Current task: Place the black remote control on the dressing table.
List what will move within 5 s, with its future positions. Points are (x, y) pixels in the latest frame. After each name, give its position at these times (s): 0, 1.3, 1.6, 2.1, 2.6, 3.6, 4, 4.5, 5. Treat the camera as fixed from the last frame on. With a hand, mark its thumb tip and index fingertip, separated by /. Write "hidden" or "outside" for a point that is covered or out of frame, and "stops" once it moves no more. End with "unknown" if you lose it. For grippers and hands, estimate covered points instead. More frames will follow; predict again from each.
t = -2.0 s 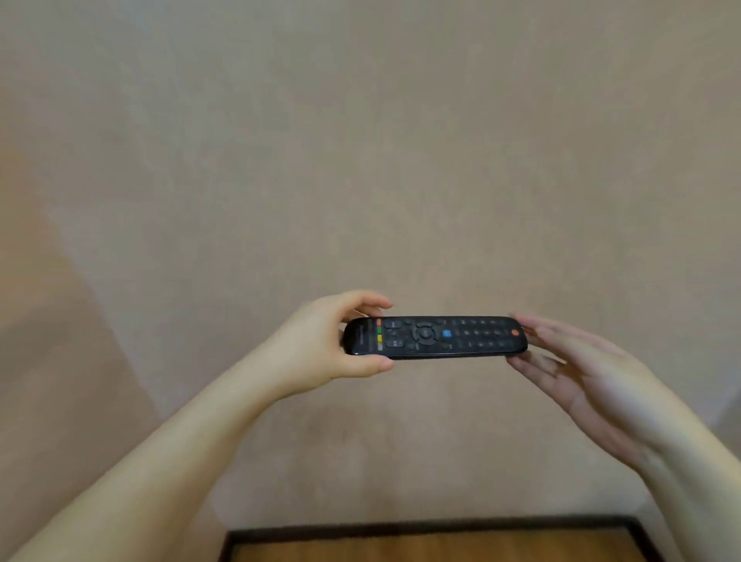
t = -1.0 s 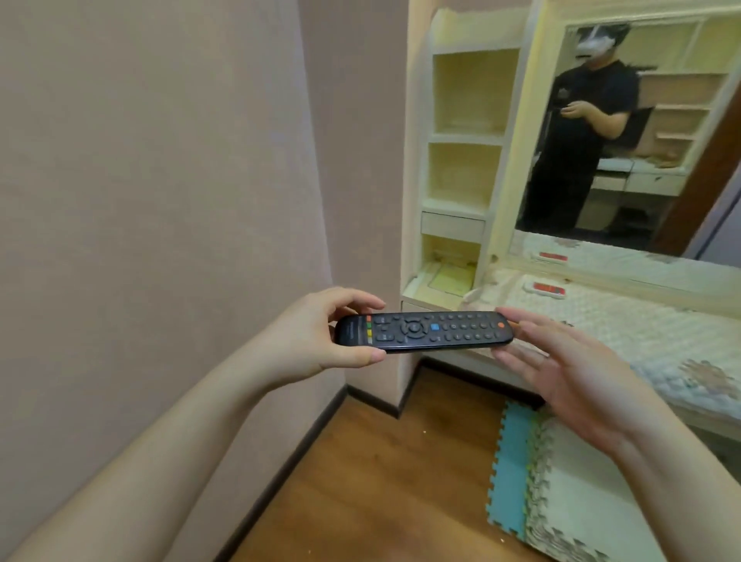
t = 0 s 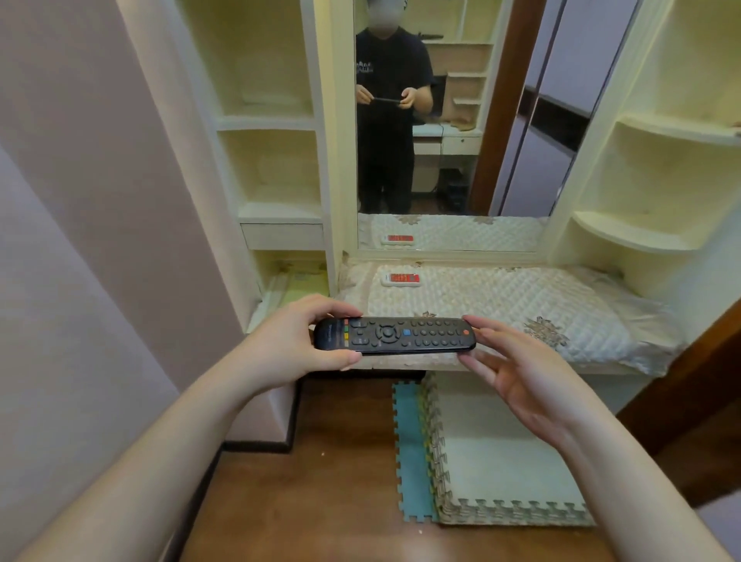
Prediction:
black remote control: (395, 335) (427, 264) (410, 260) (416, 261) (446, 267) (467, 284) stops
left hand: (361, 357)/(364, 315) (409, 268)/(410, 248) (393, 262)/(395, 245) (398, 262)/(401, 247) (430, 264)/(433, 253) (453, 281)/(452, 274) (453, 282)/(451, 274) (449, 273)/(440, 266) (439, 257)/(431, 250)
right hand: (478, 333)/(460, 318) (471, 253)/(463, 251) (449, 247)/(441, 249) (450, 255)/(447, 252) (478, 264)/(474, 260) (499, 284)/(492, 280) (498, 285)/(494, 282) (499, 270)/(494, 270) (481, 259)/(483, 262)

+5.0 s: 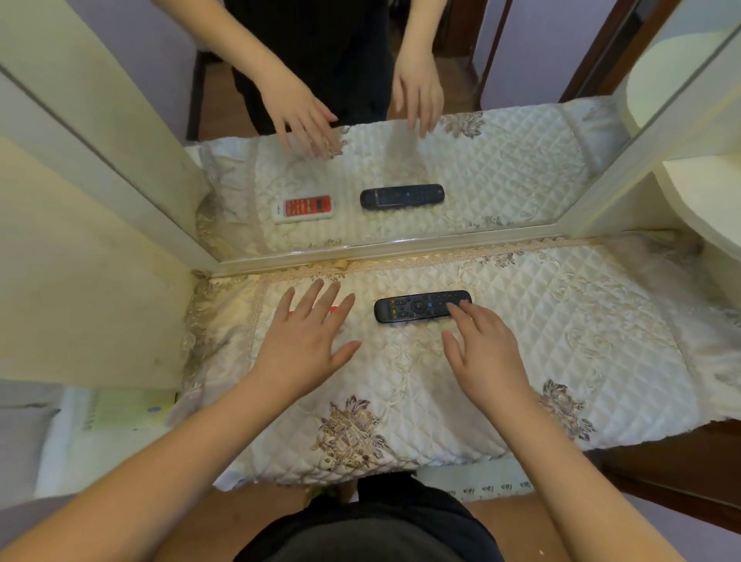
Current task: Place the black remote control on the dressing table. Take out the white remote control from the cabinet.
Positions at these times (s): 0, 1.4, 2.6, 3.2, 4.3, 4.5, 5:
left hand: (357, 339)/(345, 300) outside unknown
right hand: (448, 331)/(453, 312) outside unknown

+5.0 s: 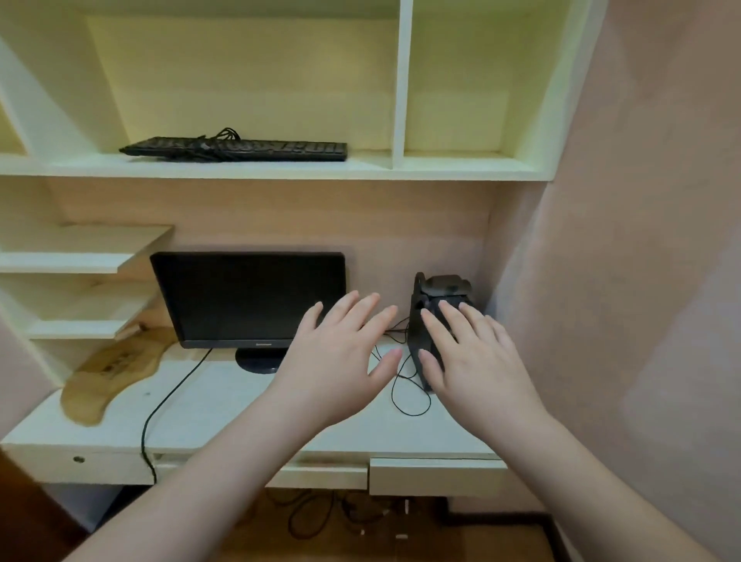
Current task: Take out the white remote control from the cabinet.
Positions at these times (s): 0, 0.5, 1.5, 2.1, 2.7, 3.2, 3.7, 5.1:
left hand: (398, 343)/(395, 300) (387, 248)/(388, 222) (452, 110)/(445, 87) outside outside outside outside outside
right hand: (427, 350)/(434, 322) (419, 266)/(431, 244) (474, 111)/(479, 88) (487, 12)/outside outside outside outside outside

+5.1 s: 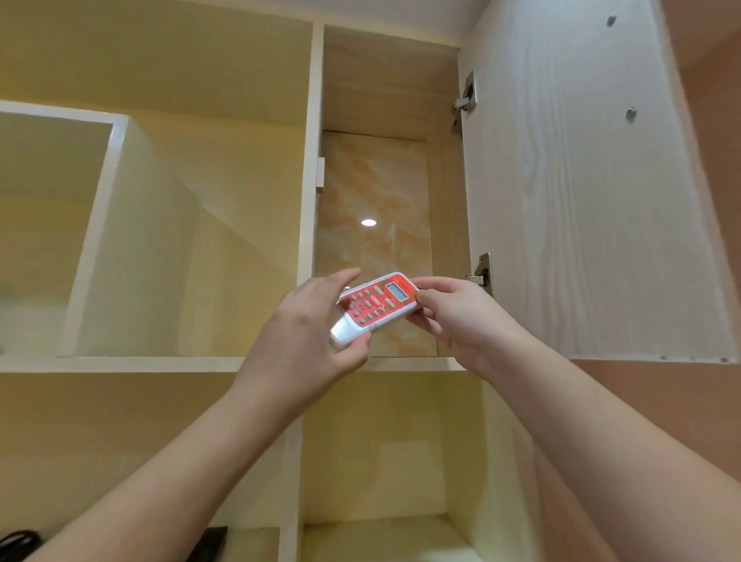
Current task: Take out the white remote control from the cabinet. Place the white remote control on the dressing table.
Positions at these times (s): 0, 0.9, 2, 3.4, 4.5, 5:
white remote control with orange-red face: (374, 307) (342, 506) hidden hidden hidden hidden
left hand: (368, 334)/(362, 265) outside/(313, 480) unknown
right hand: (416, 299)/(398, 289) (429, 488)/(424, 477) unknown

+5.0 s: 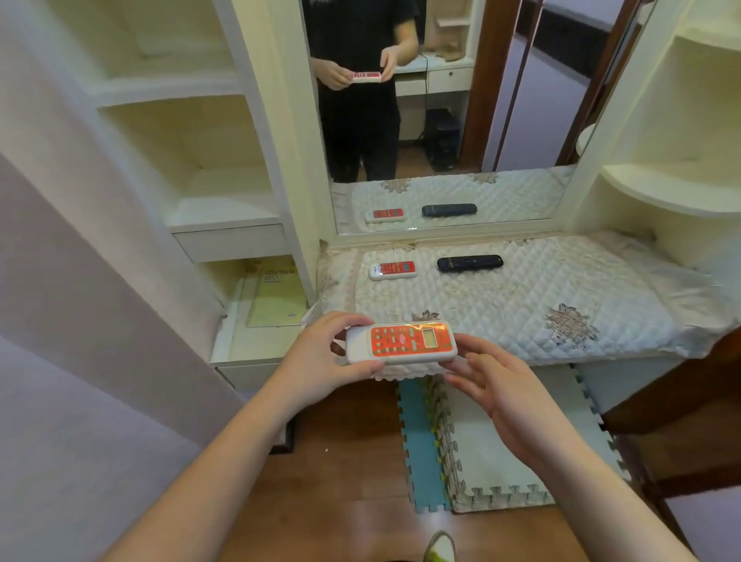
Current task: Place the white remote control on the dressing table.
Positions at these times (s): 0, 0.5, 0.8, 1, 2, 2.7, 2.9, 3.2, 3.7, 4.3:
white remote control with orange-red face: (401, 343) (406, 311) (384, 301) (377, 300) (401, 303) (397, 305) stops
left hand: (382, 363)/(374, 323) (393, 325)/(385, 294) (370, 313)/(365, 287) (367, 311)/(361, 287) (391, 310)/(387, 293) (386, 310)/(382, 295) (386, 312)/(381, 296) (388, 311)/(382, 295) (374, 304)/(369, 300) (370, 304)/(366, 300)
right hand: (468, 358)/(446, 335) (460, 317)/(441, 303) (428, 304)/(413, 294) (415, 301)/(402, 292) (427, 296)/(415, 294) (428, 296)/(421, 295) (427, 295)/(421, 294) (430, 296)/(425, 298) (430, 298)/(426, 296) (436, 290)/(433, 290)

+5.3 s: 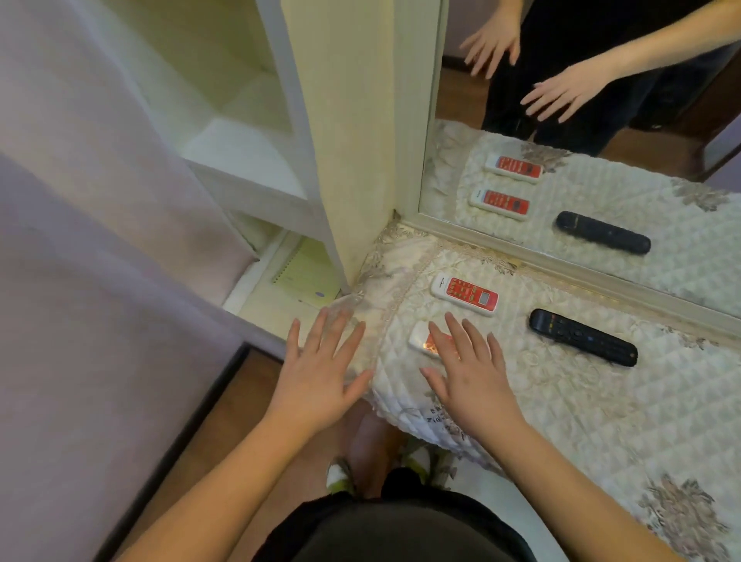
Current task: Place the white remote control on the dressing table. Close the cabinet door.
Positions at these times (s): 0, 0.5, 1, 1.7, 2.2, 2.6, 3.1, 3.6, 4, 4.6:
left hand: (368, 369)/(358, 326) (243, 439)/(225, 390) outside outside outside unknown
right hand: (426, 366)/(436, 336) (293, 419)/(302, 372) outside/(39, 544) outside outside unknown

